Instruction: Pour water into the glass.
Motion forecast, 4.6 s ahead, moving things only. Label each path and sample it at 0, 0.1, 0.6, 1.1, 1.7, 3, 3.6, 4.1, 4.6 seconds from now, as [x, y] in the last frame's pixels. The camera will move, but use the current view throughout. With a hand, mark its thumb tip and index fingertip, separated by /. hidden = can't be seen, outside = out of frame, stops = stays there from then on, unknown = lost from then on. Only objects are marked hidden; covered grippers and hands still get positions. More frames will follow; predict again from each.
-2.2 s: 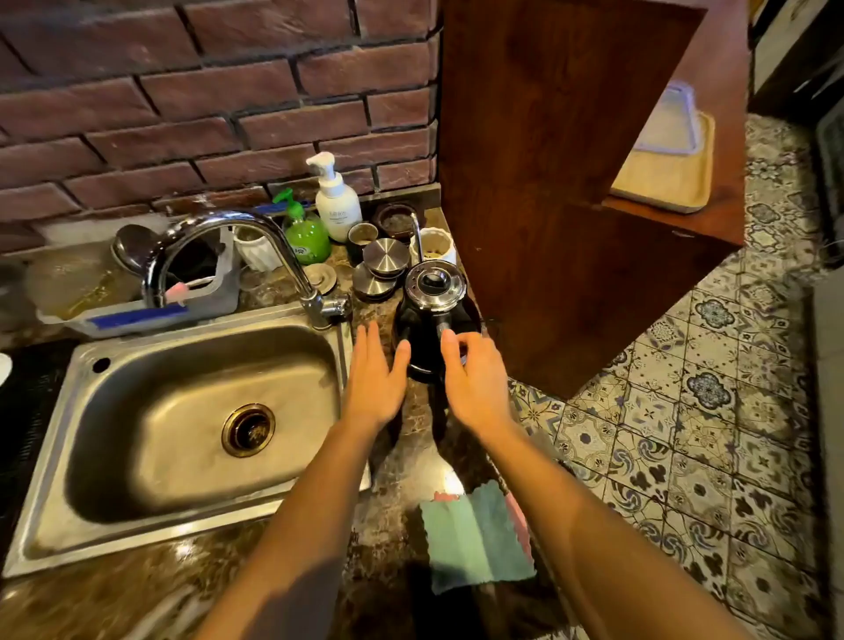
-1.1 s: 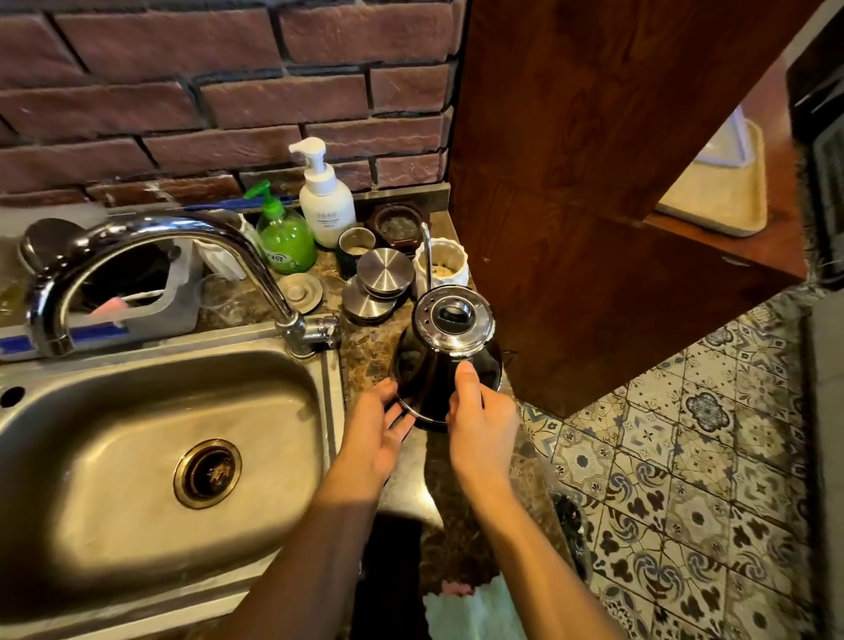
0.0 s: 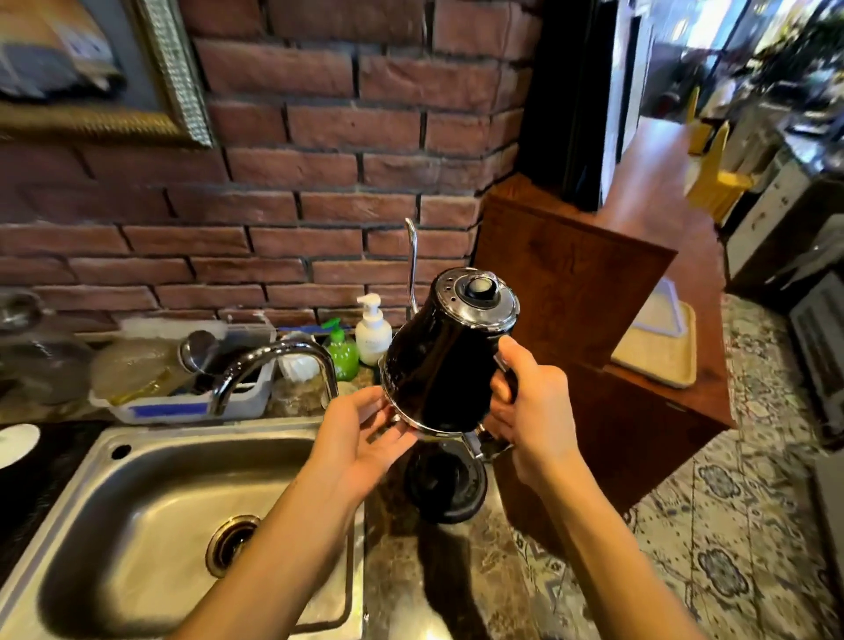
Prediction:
black gooseneck electric kettle: [446, 356] [449, 341] [413, 318] [61, 439] hidden hidden outside outside outside
left hand: [392, 395]/[400, 391] [388, 386]/[398, 384] [341, 399]/[349, 404] [16, 544]/[70, 507] unknown
right hand: [496, 343]/[510, 397] [505, 326]/[521, 385] [500, 259]/[529, 345] [47, 373]/[187, 586] unknown

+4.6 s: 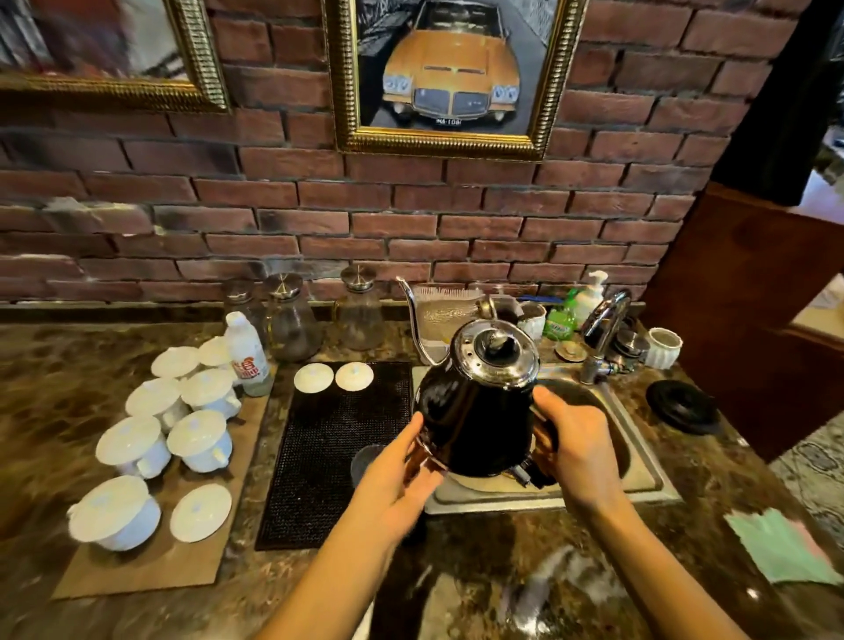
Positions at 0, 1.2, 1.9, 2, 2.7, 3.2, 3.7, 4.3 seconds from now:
black gooseneck electric kettle: [481, 402] [448, 532] [461, 566] [462, 568] [469, 554] [476, 551] [477, 545] [480, 536]
left hand: [426, 428]/[434, 424] [419, 525]/[432, 550] [431, 556]/[453, 600] [435, 562]/[458, 607] [440, 566]/[470, 606] [452, 567]/[482, 606] [456, 563]/[488, 598] [455, 565]/[490, 599]
right hand: [535, 385]/[555, 447] [472, 522]/[500, 578] [475, 551]/[508, 609] [476, 552]/[512, 607] [461, 523]/[506, 577] [462, 516]/[507, 572] [462, 509]/[497, 561] [461, 497]/[505, 547]

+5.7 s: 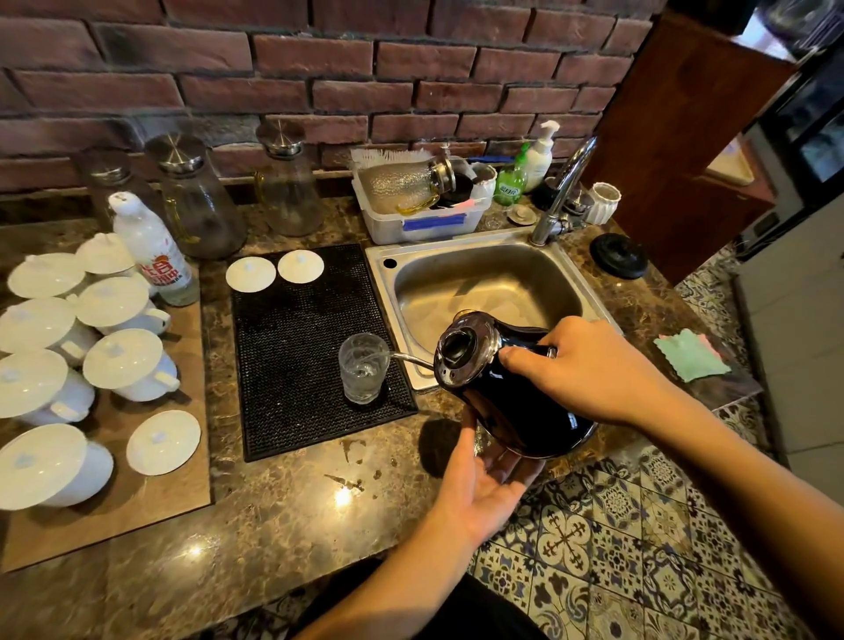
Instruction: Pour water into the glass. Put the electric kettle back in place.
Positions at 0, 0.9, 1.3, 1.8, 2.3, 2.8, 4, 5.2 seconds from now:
black gooseneck electric kettle: [514, 385] [518, 372] [526, 366] [528, 360] [527, 359] [516, 371] [480, 426] [663, 378]
left hand: [478, 418]/[514, 432] [486, 413]/[524, 422] [504, 401]/[524, 402] [502, 395]/[545, 410] [499, 396]/[548, 414] [497, 405]/[531, 414] [440, 433]/[457, 457] [600, 400]/[591, 398]
right hand: [501, 350]/[564, 382] [495, 334]/[554, 359] [495, 325]/[563, 348] [487, 315]/[561, 332] [481, 305]/[530, 321] [477, 324]/[549, 347] [498, 405]/[528, 452] [753, 368]/[766, 432]

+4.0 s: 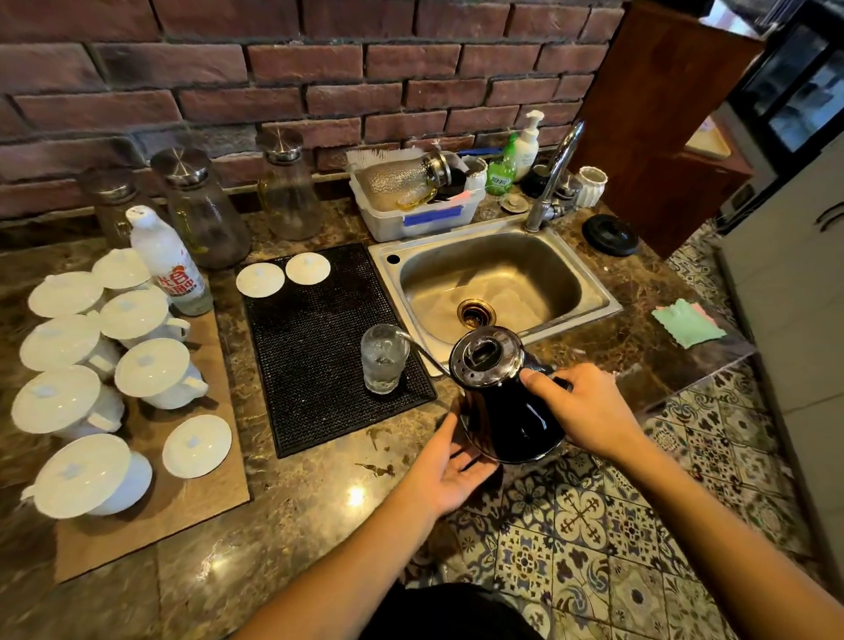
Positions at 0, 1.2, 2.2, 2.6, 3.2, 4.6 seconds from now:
black gooseneck electric kettle: [505, 399] [674, 335] outside outside outside [676, 198]
left hand: [466, 410]/[482, 433] [617, 361]/[606, 363] outside outside outside [639, 222]/[631, 224]
right hand: [525, 373]/[555, 415] [756, 315]/[772, 372] outside outside outside [717, 188]/[728, 213]

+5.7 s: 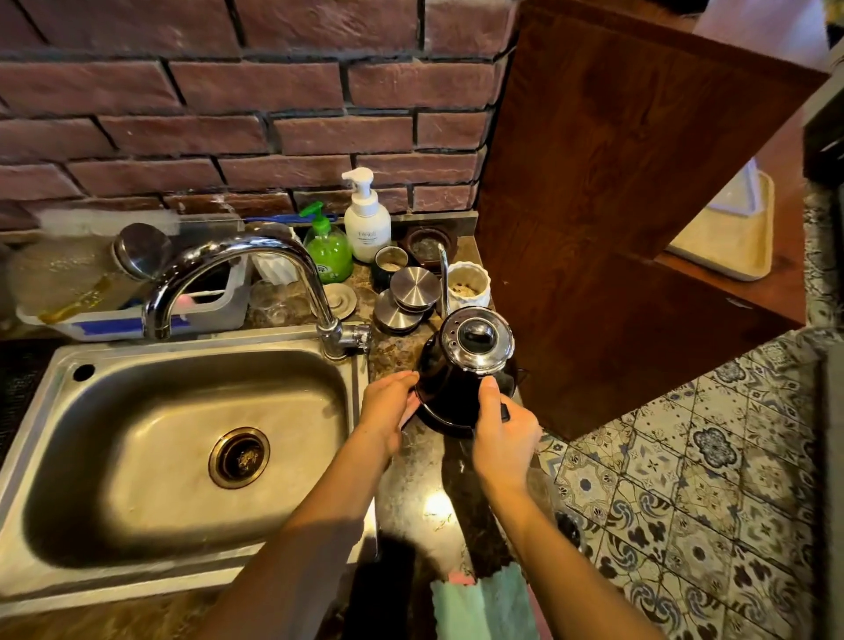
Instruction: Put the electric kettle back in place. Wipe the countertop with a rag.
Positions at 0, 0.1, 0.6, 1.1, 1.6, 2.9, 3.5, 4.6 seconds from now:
green and pink rag: [488, 608] [488, 608] [488, 608] [488, 608] [488, 608] [494, 618] outside outside
left hand: [417, 382]/[421, 376] [416, 380]/[419, 373] [417, 386]/[419, 378] [419, 383]/[421, 372] [425, 391]/[419, 380] [501, 628]/[490, 638] outside outside
right hand: [486, 379]/[494, 433] [485, 377]/[492, 430] [478, 380]/[484, 436] [480, 382]/[463, 432] [481, 379]/[454, 427] outside/[524, 634] outside outside

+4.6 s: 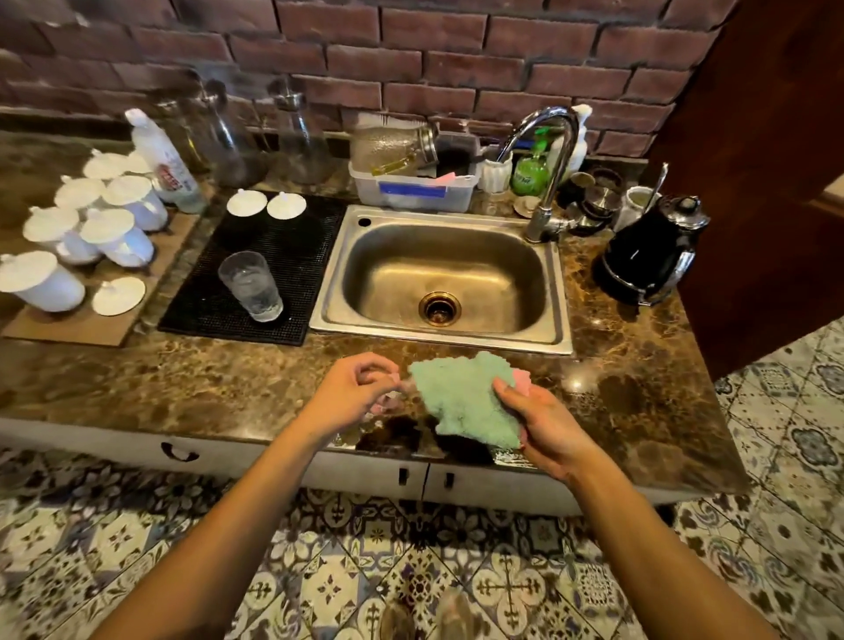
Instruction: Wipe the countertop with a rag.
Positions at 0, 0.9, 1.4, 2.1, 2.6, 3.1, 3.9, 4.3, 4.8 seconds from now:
green and pink rag: [470, 397] [533, 378] [429, 417] [440, 412] [521, 416] [419, 401] [383, 407] [479, 407] [407, 401]
left hand: [398, 381]/[400, 378] [329, 398]/[323, 367] [324, 400]/[322, 368] [327, 398]/[322, 365] [327, 399]/[321, 366] [328, 399]/[323, 366] [323, 397]/[322, 367] stops
right hand: [492, 385]/[472, 379] [517, 407]/[519, 382] [422, 454]/[425, 418] [424, 437]/[432, 409] [511, 435]/[527, 415] [401, 427]/[413, 400] [373, 436]/[380, 409] [463, 425]/[478, 416] [446, 396]/[430, 392]

